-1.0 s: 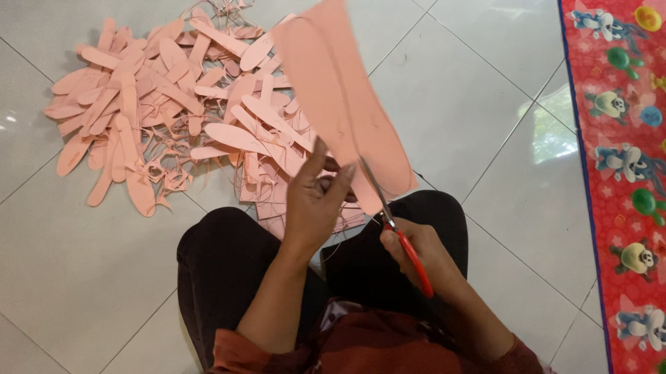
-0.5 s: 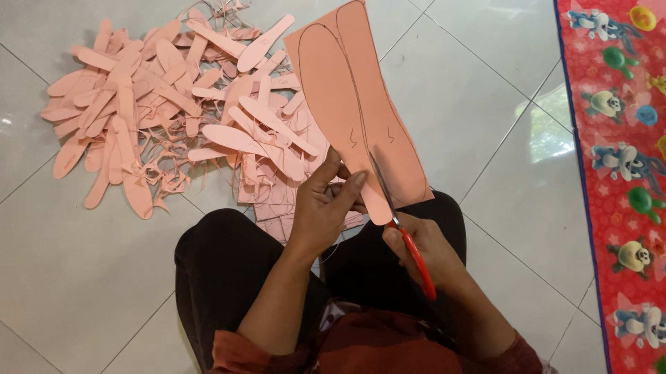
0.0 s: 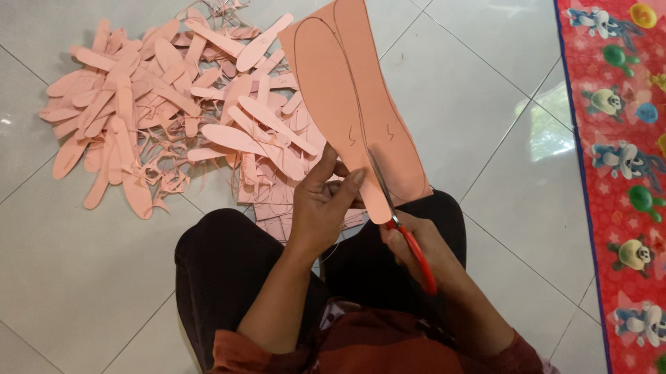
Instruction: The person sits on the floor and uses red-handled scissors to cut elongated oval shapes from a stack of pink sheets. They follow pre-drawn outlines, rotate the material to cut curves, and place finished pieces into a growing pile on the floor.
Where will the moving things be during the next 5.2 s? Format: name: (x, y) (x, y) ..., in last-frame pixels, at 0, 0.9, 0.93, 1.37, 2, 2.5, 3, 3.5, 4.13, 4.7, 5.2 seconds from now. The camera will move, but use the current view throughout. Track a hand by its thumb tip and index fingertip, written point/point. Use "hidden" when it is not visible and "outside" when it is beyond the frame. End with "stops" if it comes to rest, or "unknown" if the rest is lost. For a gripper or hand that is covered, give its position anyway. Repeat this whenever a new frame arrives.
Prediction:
pink sheet with drawn oval outlines: (351, 111) (359, 115) (359, 115) (345, 127) (351, 132) (340, 136) (361, 152) (360, 154) (361, 155) (350, 160) (366, 173)
left hand: (359, 176)/(352, 143) (369, 180)/(358, 143) (365, 175)/(357, 143) (347, 165)/(329, 126) (352, 169)/(343, 136) (333, 163)/(320, 127) (358, 177)/(349, 138) (354, 178)/(347, 144) (356, 178)/(352, 149) (343, 163)/(339, 144) (359, 175)/(361, 164)
right hand: (388, 232)/(388, 244) (385, 225)/(396, 244) (385, 225)/(397, 243) (385, 243)/(385, 249) (384, 231)/(390, 243) (394, 252)/(387, 264) (398, 255)/(376, 255) (382, 249)/(369, 237) (387, 240)/(383, 235) (378, 237)/(382, 239) (384, 233)/(379, 229)

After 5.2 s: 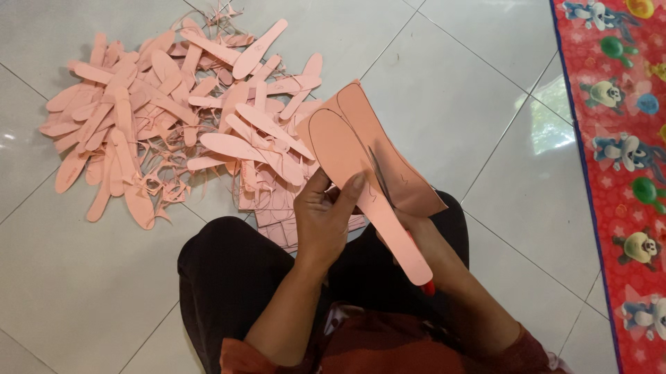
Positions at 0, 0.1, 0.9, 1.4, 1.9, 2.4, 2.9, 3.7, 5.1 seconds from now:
red-handled scissors: (398, 218) (399, 220) (393, 225) (384, 215) (385, 216) (380, 219) (382, 208) (390, 208) (399, 216)
pink sheet with drawn oval outlines: (365, 177) (364, 178) (351, 187) (355, 194) (358, 193) (351, 197) (357, 210) (360, 224) (323, 232)
left hand: (359, 179)/(361, 168) (358, 178)/(359, 165) (345, 183)/(319, 139) (354, 190)/(332, 144) (356, 191)/(335, 145) (342, 178)/(329, 141) (355, 184)/(349, 152) (365, 198)/(366, 164) (337, 195)/(334, 153)
right hand: (386, 235)/(381, 231) (387, 233)/(387, 232) (381, 241)/(383, 255) (366, 228)/(360, 221) (365, 225)/(365, 221) (370, 226)/(367, 222) (371, 215)/(364, 207) (377, 215)/(371, 216) (386, 226)/(396, 242)

